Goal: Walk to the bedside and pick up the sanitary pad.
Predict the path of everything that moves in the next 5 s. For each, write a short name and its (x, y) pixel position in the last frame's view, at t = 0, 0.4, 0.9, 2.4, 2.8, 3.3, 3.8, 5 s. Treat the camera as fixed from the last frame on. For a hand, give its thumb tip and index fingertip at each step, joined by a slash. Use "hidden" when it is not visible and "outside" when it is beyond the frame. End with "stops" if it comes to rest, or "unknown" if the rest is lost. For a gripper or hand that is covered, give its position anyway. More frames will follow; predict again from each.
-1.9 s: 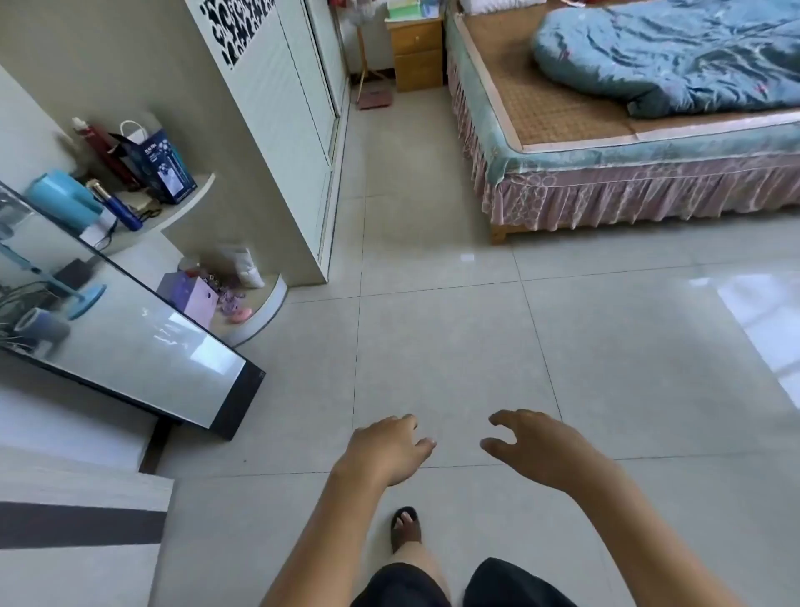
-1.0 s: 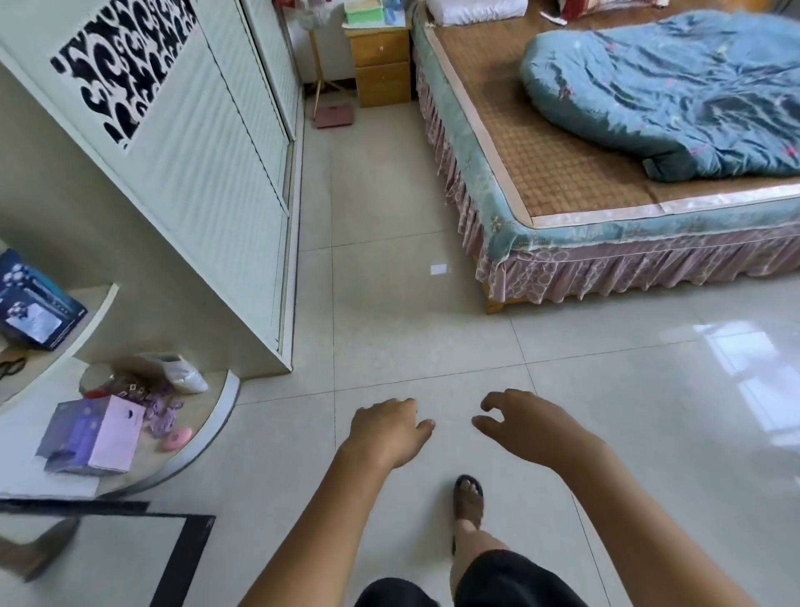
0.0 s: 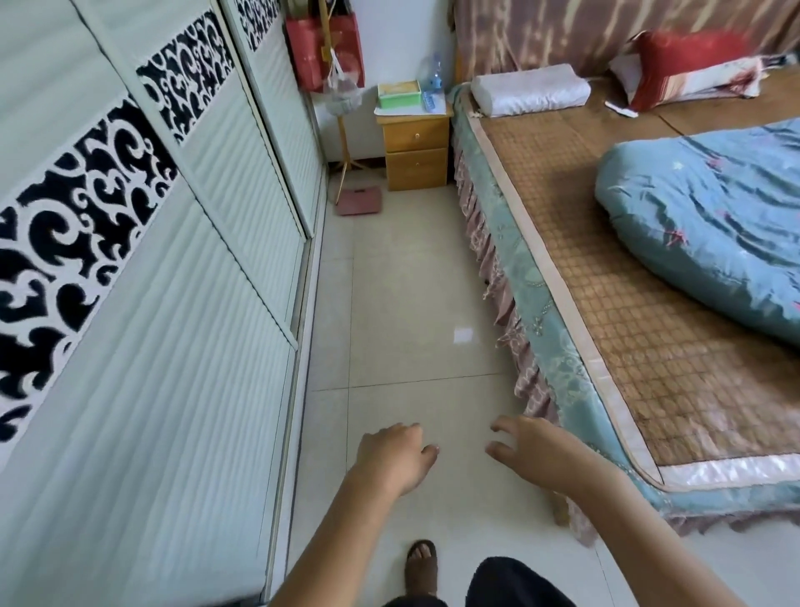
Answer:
left hand: (436, 433)/(416, 430) (438, 273)/(422, 283) (438, 166)/(427, 179) (502, 52)/(496, 60) (530, 51)/(526, 58) (583, 81)/(579, 87) (604, 124)/(614, 121) (602, 126)/(610, 124)
right hand: (484, 432)/(488, 414) (472, 277)/(477, 276) (463, 170)/(466, 175) (512, 52)/(517, 60) (536, 49)/(541, 58) (588, 74)/(591, 81) (613, 117)/(622, 111) (623, 110)/(625, 111)

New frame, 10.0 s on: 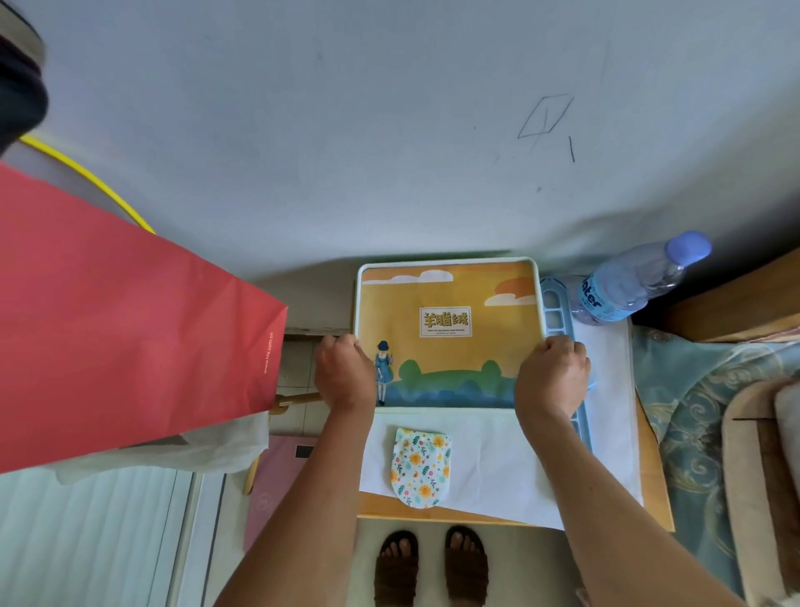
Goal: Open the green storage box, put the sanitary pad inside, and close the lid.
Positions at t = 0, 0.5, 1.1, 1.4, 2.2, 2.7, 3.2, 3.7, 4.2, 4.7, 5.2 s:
white sanitary pad with floral backing: (421, 467) (421, 467) (421, 467) (421, 467) (421, 467) (430, 475) (460, 377) (488, 379) (494, 380) (494, 380) hidden
yellow illustrated storage box lid: (448, 333) (439, 314) (606, 441) (719, 501) (638, 465) (642, 467) (648, 466) (645, 463) (646, 464) (667, 476) (502, 385)
left hand: (349, 345)/(352, 342) (347, 342)/(352, 345) (522, 486)/(483, 425) (619, 516)/(590, 450) (498, 479)/(479, 445) (413, 464)/(422, 424) (449, 376)/(444, 378) (474, 376)/(453, 388) (556, 459)/(535, 449) (574, 458)/(581, 462) (400, 383)/(386, 372)
right hand: (559, 349)/(550, 348) (550, 313)/(547, 312) (722, 459)/(763, 461) (746, 546)/outside (652, 495)/(713, 464) (532, 506)/(534, 469) (546, 490)/(549, 463) (569, 488)/(567, 462) (608, 514)/(618, 459) (656, 543)/(701, 482) (580, 435)/(600, 396)

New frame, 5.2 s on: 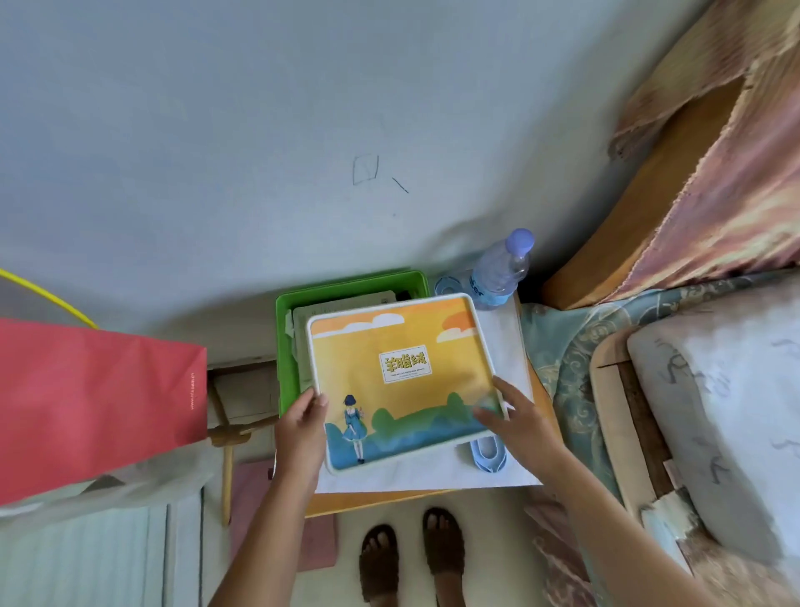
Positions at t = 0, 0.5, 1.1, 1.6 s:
yellow illustrated storage box lid: (404, 378) (356, 345) (362, 346) (364, 347)
left hand: (318, 393)/(310, 386) (272, 359)/(272, 356) (284, 356)/(287, 366) (262, 347)/(285, 381)
right hand: (467, 407)/(487, 371) (406, 378)/(430, 342) (445, 358)/(443, 362) (460, 324)/(459, 347)

